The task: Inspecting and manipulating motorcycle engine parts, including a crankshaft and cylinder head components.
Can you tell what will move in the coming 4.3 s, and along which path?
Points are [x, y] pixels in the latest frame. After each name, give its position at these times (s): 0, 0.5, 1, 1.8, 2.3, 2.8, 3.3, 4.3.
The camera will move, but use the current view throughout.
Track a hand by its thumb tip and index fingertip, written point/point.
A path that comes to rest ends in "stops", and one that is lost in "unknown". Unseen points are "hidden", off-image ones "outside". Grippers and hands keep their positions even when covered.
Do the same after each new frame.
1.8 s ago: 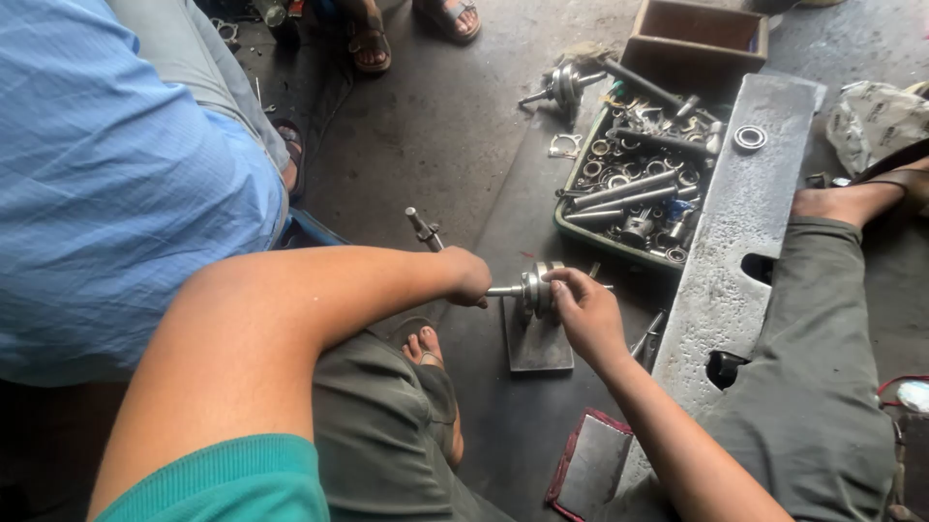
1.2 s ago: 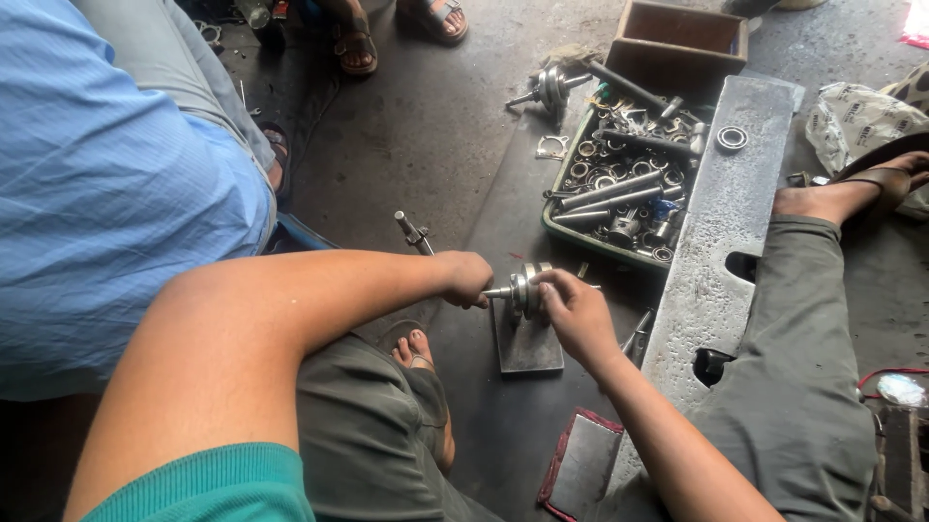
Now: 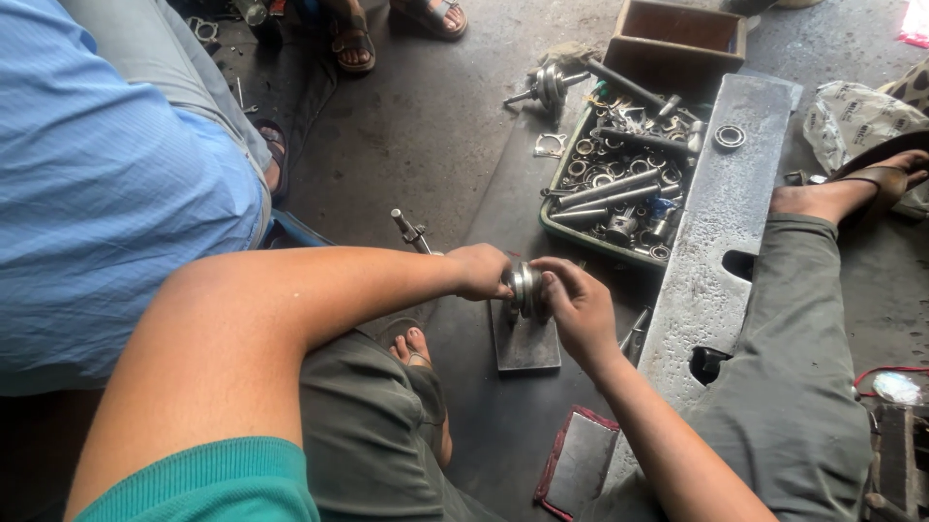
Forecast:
steel motorcycle crankshaft: [525, 289] [527, 288] [528, 287] [532, 283] [532, 300] [538, 303] [542, 287] [551, 273]
left hand: [509, 297]/[502, 280] [520, 302]/[501, 280] [518, 296]/[510, 271] [516, 302]/[506, 279] [484, 285]/[473, 284] [482, 328]/[474, 314] [411, 321]/[410, 324] [424, 334]/[425, 331]
right hand: [546, 277]/[534, 268] [547, 276]/[535, 265] [547, 277]/[536, 251] [536, 302]/[551, 236] [543, 309]/[543, 261] [546, 309]/[563, 261] [557, 289]/[550, 275] [556, 283]/[559, 285]

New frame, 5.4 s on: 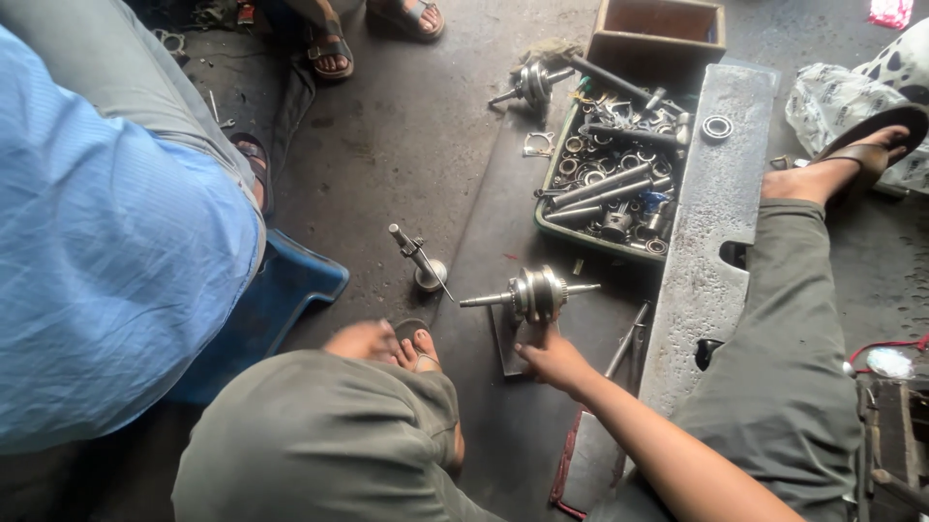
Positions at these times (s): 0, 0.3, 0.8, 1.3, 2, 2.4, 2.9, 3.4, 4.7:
steel motorcycle crankshaft: [536, 294] [546, 296] [554, 319] [546, 306] [547, 300] [545, 300] [549, 301] [546, 306] [544, 309]
left hand: [376, 300]/[386, 300] [358, 252]/[386, 250] [472, 399]/[466, 378] [530, 312]/[520, 289] [543, 309]/[529, 280] [541, 309]/[526, 280] [544, 311]/[534, 280] [540, 314]/[532, 282] [551, 328]/[531, 271]
right hand: [519, 346]/[532, 327] [529, 346]/[534, 332] [574, 305]/[562, 296] [567, 302]/[556, 291] [568, 298]/[555, 280] [565, 298]/[551, 287] [570, 300]/[560, 289] stops

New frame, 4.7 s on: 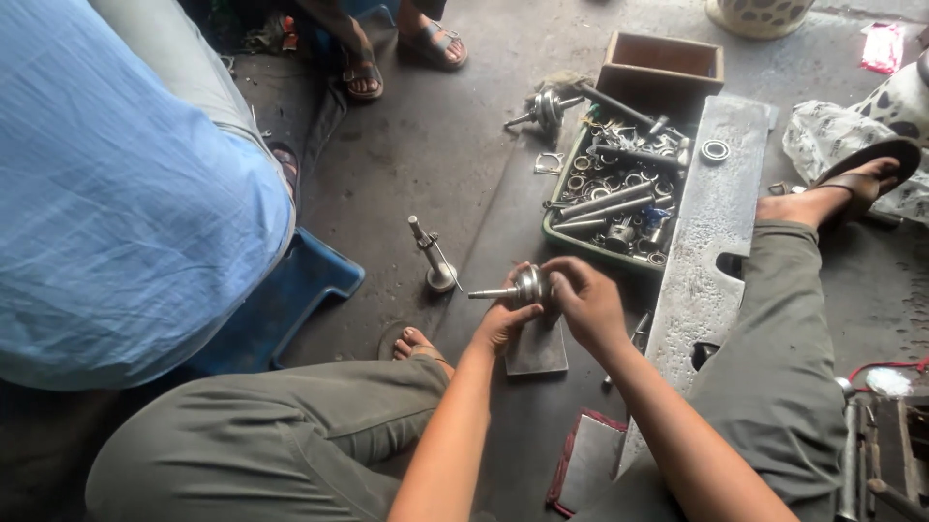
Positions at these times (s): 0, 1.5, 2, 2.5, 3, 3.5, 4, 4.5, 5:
left hand: [540, 307]/[526, 258] [544, 302]/[540, 264] [543, 298]/[538, 263] [546, 302]/[543, 260] [533, 294]/[530, 261] [535, 294]/[532, 261] [534, 292]/[531, 261] stops
right hand: [551, 277]/[546, 270] [556, 284]/[548, 278] [561, 276]/[552, 268] [560, 278]/[551, 270] [556, 283]/[548, 280] [554, 281]/[562, 255] [550, 318]/[543, 311] [557, 274]/[547, 272] [560, 263]/[550, 259]

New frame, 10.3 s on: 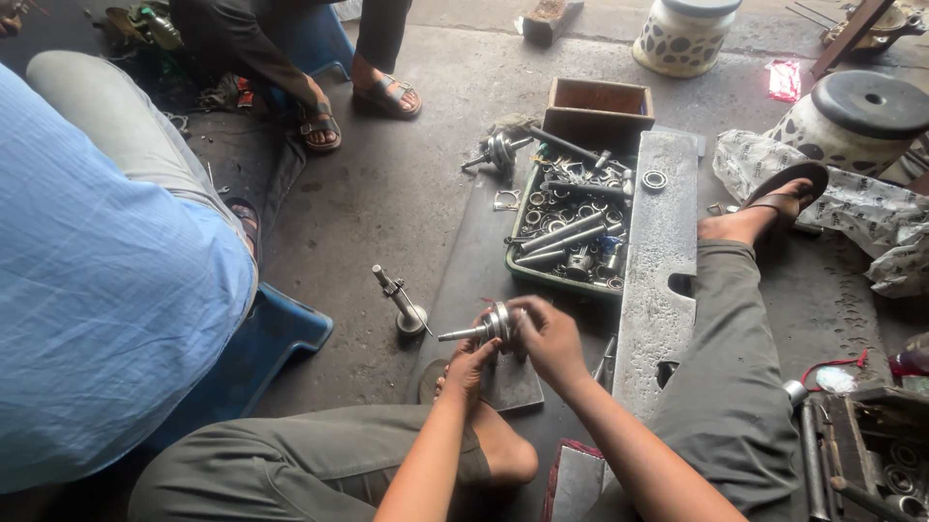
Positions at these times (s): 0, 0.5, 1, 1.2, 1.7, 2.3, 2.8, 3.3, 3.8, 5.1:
left hand: [501, 343]/[490, 309] [501, 344]/[492, 309] [502, 346]/[492, 311] [502, 345]/[492, 310] [501, 343]/[491, 309] [501, 342]/[492, 309] [492, 312]/[499, 311] [491, 312]/[495, 319] [501, 319]/[478, 320] [480, 319]/[480, 308]

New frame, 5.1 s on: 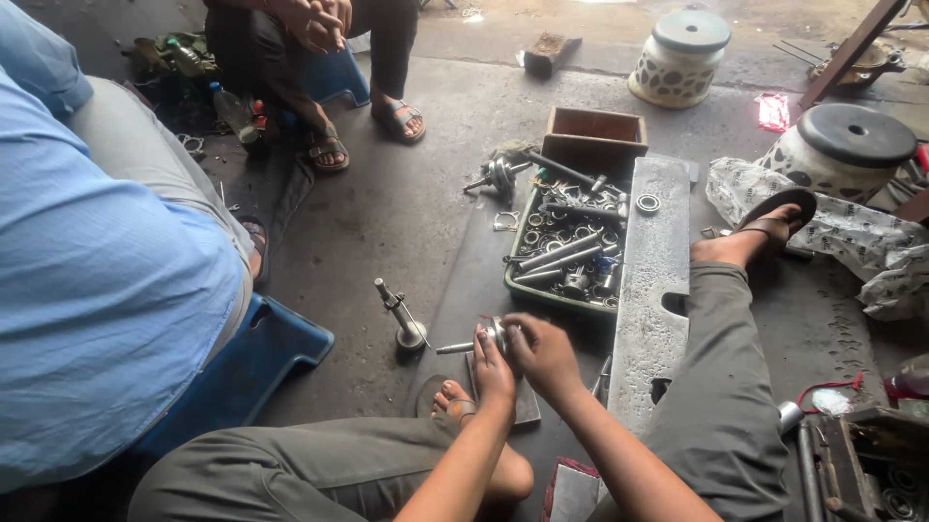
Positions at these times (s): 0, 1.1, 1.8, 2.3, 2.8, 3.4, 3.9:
left hand: [483, 332]/[483, 322] [489, 334]/[490, 317] [496, 335]/[494, 320] [501, 341]/[495, 320] [514, 359]/[485, 337] [509, 351]/[483, 333] [505, 344]/[485, 325]

